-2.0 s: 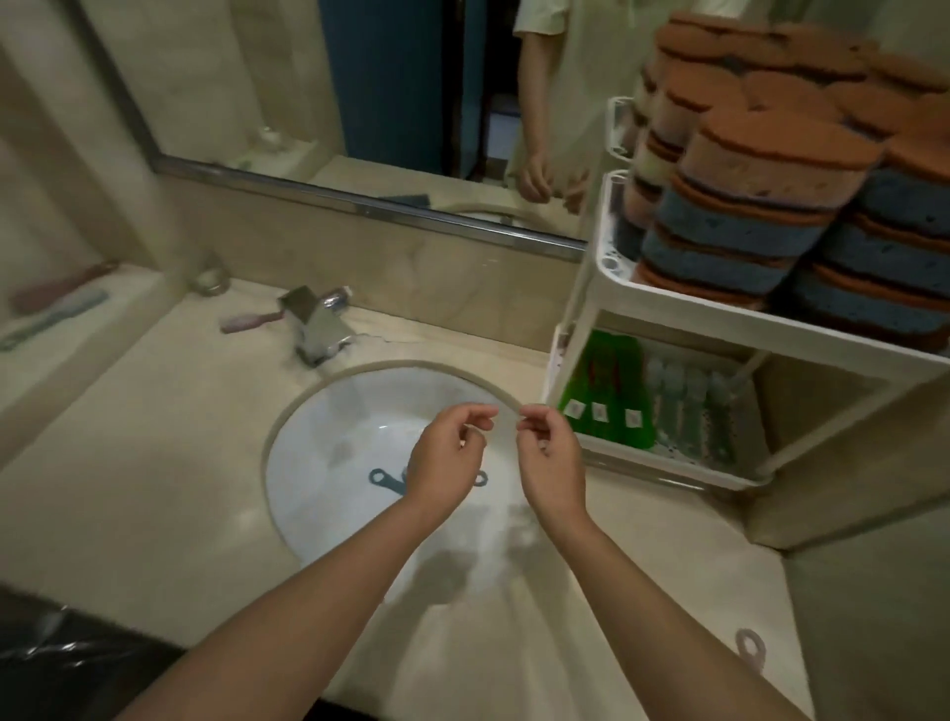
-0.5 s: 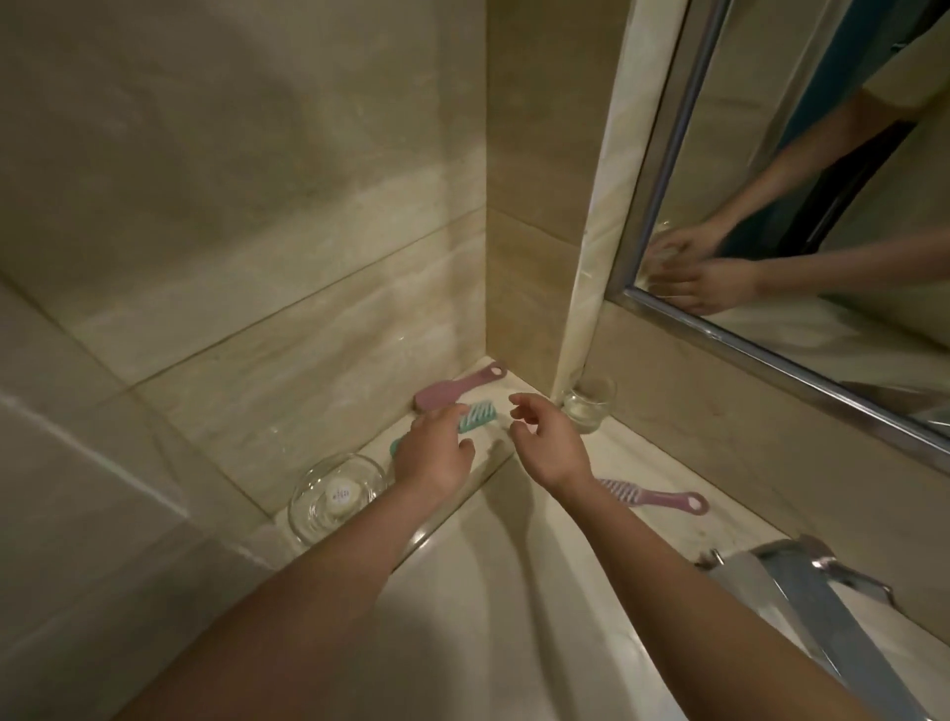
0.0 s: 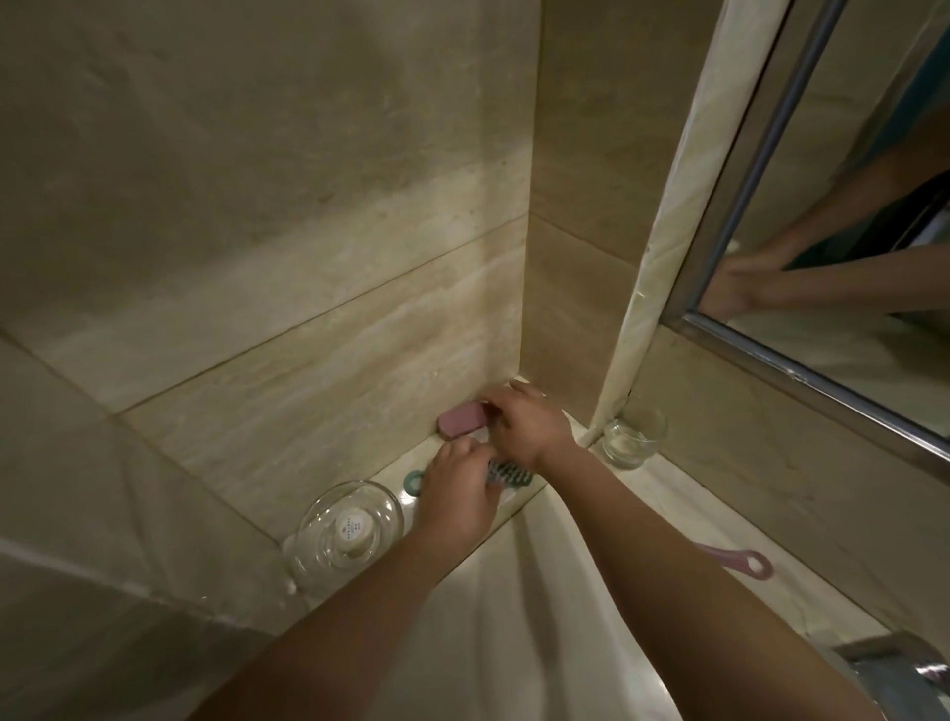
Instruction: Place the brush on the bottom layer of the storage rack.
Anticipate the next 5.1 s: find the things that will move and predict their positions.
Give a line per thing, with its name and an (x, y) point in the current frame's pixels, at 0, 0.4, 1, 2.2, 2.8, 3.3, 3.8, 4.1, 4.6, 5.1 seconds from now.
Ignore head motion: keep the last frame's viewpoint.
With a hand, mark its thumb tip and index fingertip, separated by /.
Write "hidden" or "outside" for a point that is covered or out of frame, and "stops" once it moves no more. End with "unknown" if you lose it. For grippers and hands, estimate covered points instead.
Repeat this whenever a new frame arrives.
green scrub brush: (472, 477) (462, 478) (640, 580) hidden hidden hidden hidden hidden hidden hidden
pink scrub brush: (478, 413) (498, 414) (735, 563) hidden hidden hidden hidden hidden hidden hidden
left hand: (497, 475)/(496, 456) (485, 478)/(497, 451) (664, 596)/(647, 578) unknown
right hand: (498, 419)/(478, 401) (521, 432)/(513, 428) (728, 609)/(709, 573) unknown

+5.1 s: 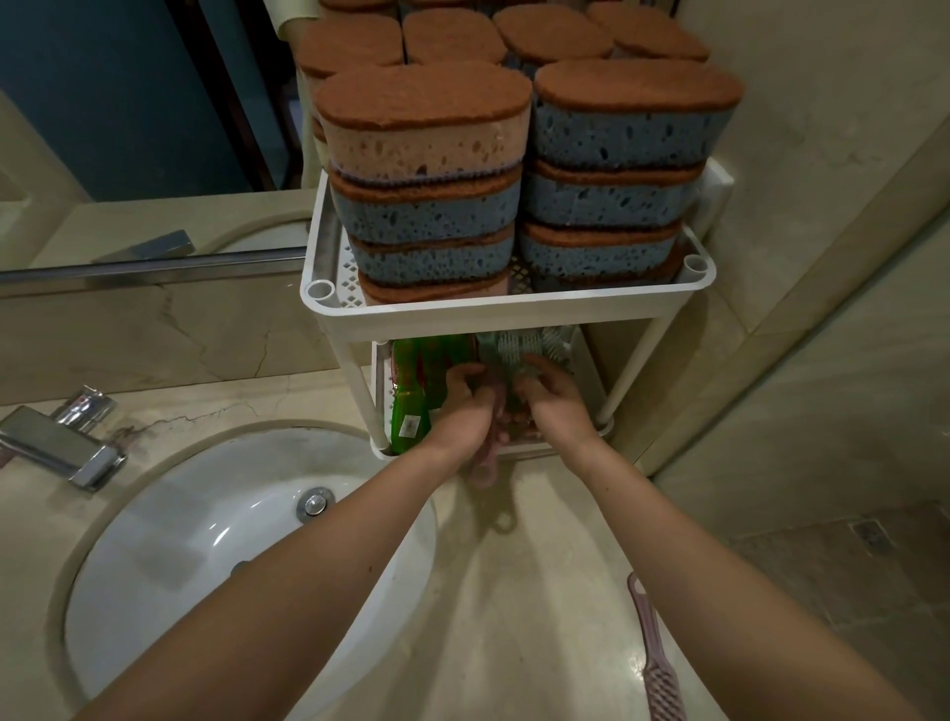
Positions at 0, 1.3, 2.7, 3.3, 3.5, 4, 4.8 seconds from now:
pink scrub brush: (488, 421) (515, 371) (539, 371) stops
blue scrub brush: (252, 581) (252, 581) (252, 581) (252, 581) (252, 581) (279, 569) (284, 600)
blue scrub brush: (298, 548) (298, 548) (298, 548) (298, 548) (298, 548) (307, 533) (320, 558)
left hand: (491, 382)/(483, 370) (503, 395)/(476, 332) (494, 438)/(509, 417) (280, 544)/(300, 534) (232, 569)/(252, 546) (254, 574)/(277, 553) (263, 586)/(272, 577)
right hand: (522, 376)/(516, 354) (516, 390)/(532, 400) (523, 383)/(518, 377) (332, 532)/(332, 542) (313, 545)/(307, 530) (315, 541)/(310, 524) (327, 567)/(327, 552)

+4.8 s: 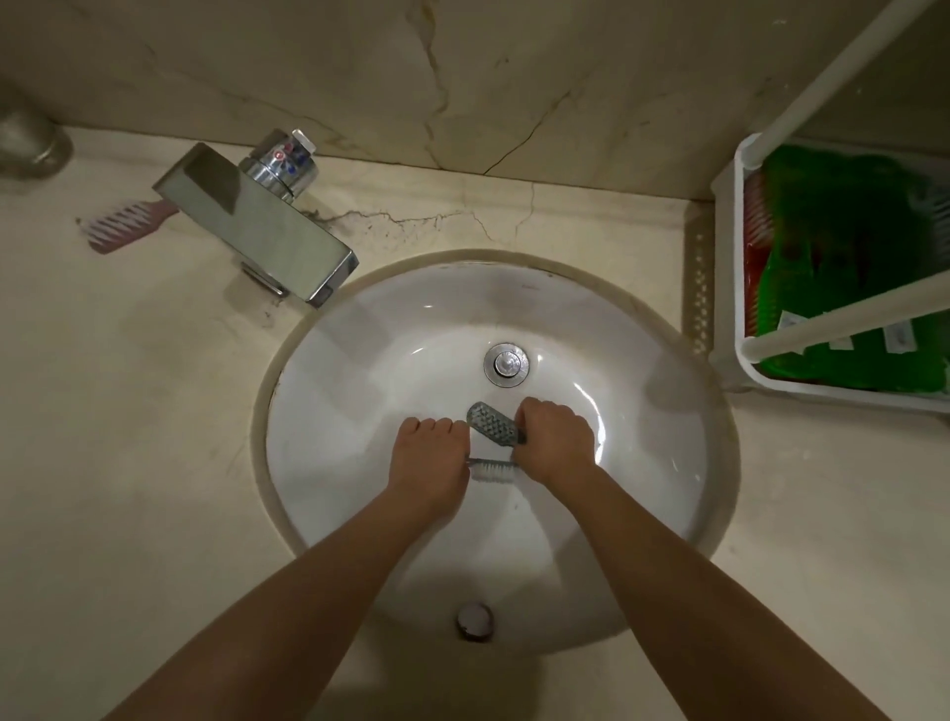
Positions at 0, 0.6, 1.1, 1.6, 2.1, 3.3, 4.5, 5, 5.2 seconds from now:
blue scrub brush: (472, 468) (517, 437) (690, 503) (913, 503) outside (945, 298) outside outside outside
blue scrub brush: (512, 433) (595, 408) (723, 471) (892, 414) (939, 393) (849, 284) (837, 286) (841, 239) (841, 239)
left hand: (456, 451)/(460, 441) (508, 452)/(498, 477) (703, 522)/(691, 552) outside outside outside outside outside outside
right hand: (524, 447)/(521, 429) (605, 427)/(610, 451) (756, 507)/(762, 533) outside outside outside outside outside outside

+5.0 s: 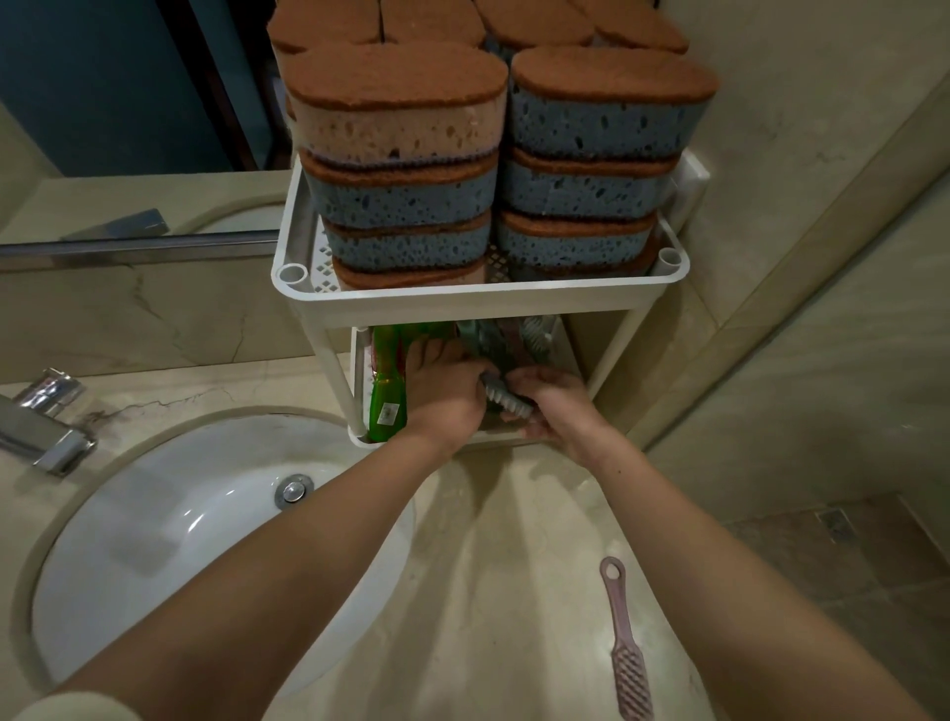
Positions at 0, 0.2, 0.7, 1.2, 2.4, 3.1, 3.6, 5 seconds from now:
blue scrub brush: (497, 391) (500, 398) (516, 371) (534, 370) (552, 366) (552, 366) (552, 366) hidden
pink scrub brush: (623, 639) (623, 639) (623, 639) (623, 639) (623, 639) (622, 630) (538, 608) outside
left hand: (478, 372)/(493, 372) (498, 378)/(506, 378) (497, 388)/(499, 346) (502, 401)/(501, 361) (535, 490)/(546, 453) (561, 621)/(577, 613) (526, 605)/(549, 544) outside
right hand: (509, 381)/(503, 378) (505, 406)/(506, 400) (508, 376)/(525, 381) (539, 364)/(543, 348) (568, 501)/(566, 483) (611, 658)/(620, 600) (541, 612)/(562, 647) outside

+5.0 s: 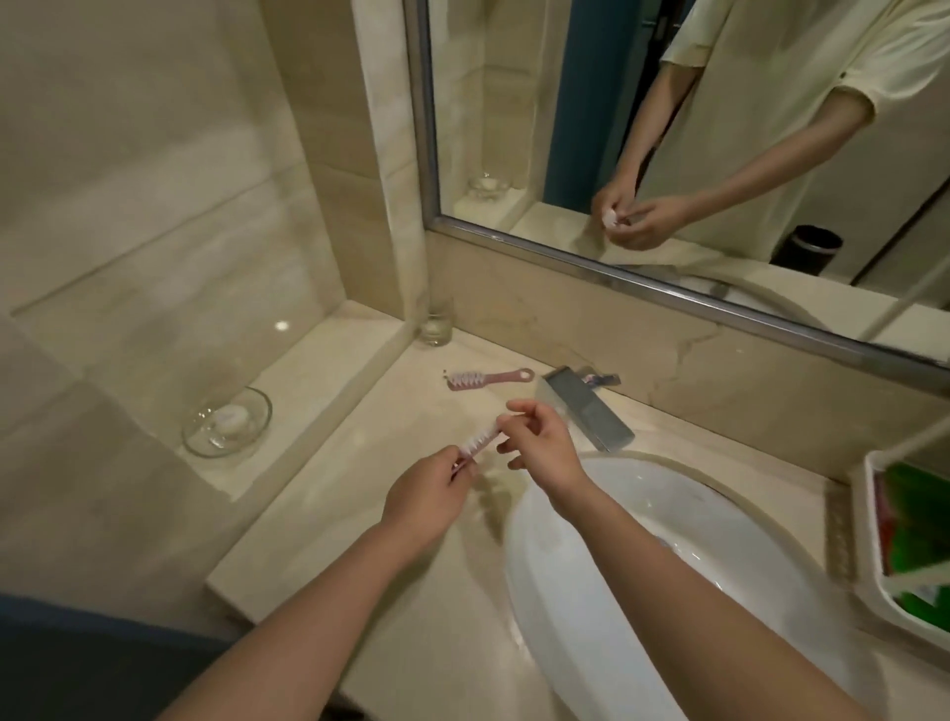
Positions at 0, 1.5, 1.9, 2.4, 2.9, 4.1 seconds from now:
pink scrub brush: (466, 453) (401, 387) (450, 411) (570, 480) (822, 620) outside
pink scrub brush: (488, 378) (443, 355) (489, 421) (619, 512) (921, 693) outside
left hand: (469, 458)/(464, 475) (408, 391)/(407, 402) (455, 420)/(454, 426) (564, 495)/(568, 502) (789, 626)/(815, 640) outside
right hand: (502, 418)/(505, 410) (436, 363)/(434, 349) (491, 392)/(479, 392) (614, 479)/(600, 464) (917, 631)/(905, 614) outside

